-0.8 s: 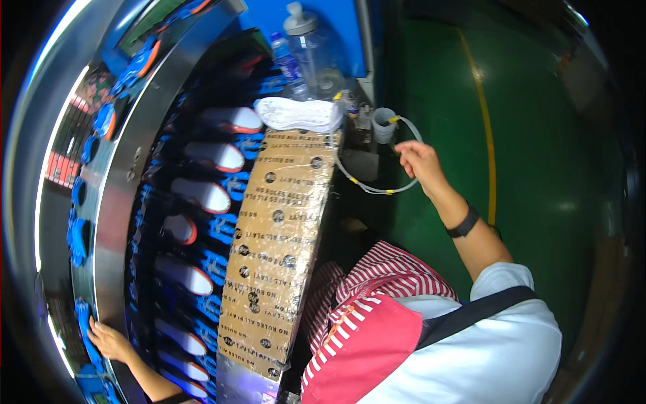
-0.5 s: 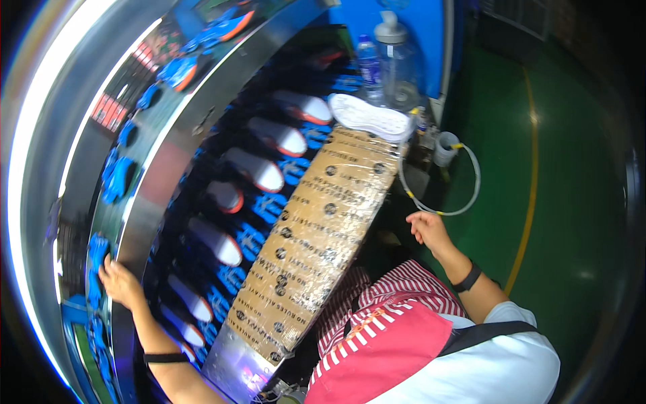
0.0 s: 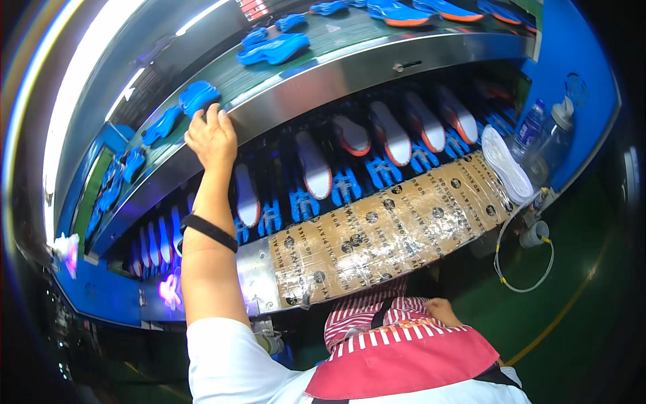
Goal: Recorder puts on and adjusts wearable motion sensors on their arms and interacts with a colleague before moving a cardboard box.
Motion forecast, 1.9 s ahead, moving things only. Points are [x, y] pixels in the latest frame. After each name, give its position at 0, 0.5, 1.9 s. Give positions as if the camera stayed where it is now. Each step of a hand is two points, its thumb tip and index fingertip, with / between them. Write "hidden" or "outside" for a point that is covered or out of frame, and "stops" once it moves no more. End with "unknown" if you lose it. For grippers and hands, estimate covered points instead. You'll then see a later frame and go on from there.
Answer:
right hand: [428, 305]/[425, 307] [454, 323]/[454, 324] [443, 316]/[442, 318]

